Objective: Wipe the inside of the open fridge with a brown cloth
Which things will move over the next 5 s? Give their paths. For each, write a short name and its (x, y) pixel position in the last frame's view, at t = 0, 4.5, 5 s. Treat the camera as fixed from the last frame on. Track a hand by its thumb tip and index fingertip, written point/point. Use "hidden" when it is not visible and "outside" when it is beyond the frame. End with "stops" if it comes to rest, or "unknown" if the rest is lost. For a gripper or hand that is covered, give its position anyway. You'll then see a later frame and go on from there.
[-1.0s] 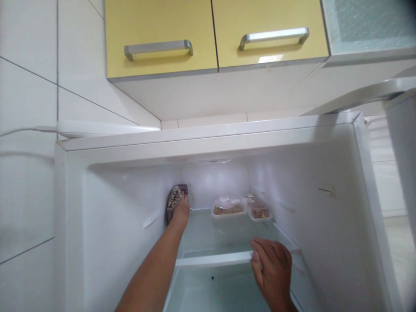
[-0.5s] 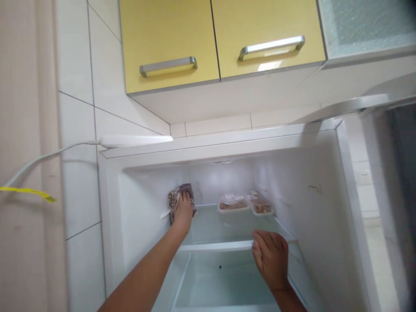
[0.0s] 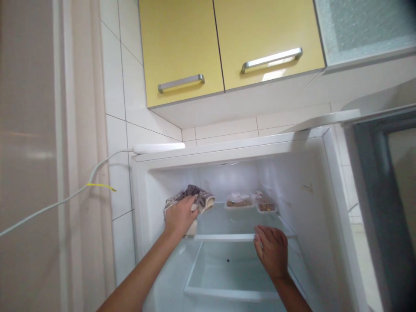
brown patterned cloth: (190, 202) hidden (237, 172)
left hand: (197, 208)/(198, 198) (204, 237)/(207, 228) (204, 236)/(207, 227)

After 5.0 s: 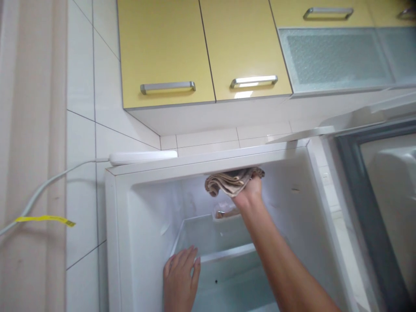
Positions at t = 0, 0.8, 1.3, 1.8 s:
brown patterned cloth: (234, 181) (240, 175) (213, 180) (233, 186)
right hand: (245, 166)/(235, 157) (254, 163)/(245, 158) (227, 169)/(219, 164) (244, 172)/(237, 172)

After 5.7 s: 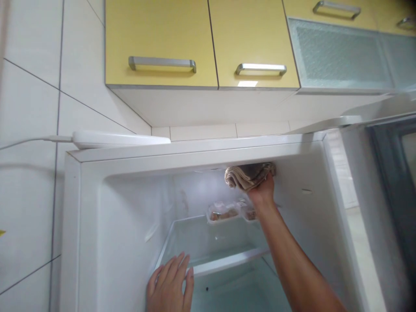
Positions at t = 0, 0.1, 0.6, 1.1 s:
brown patterned cloth: (250, 176) (264, 179) (217, 186) (161, 195)
right hand: (261, 165)/(253, 159) (279, 166)/(269, 158) unknown

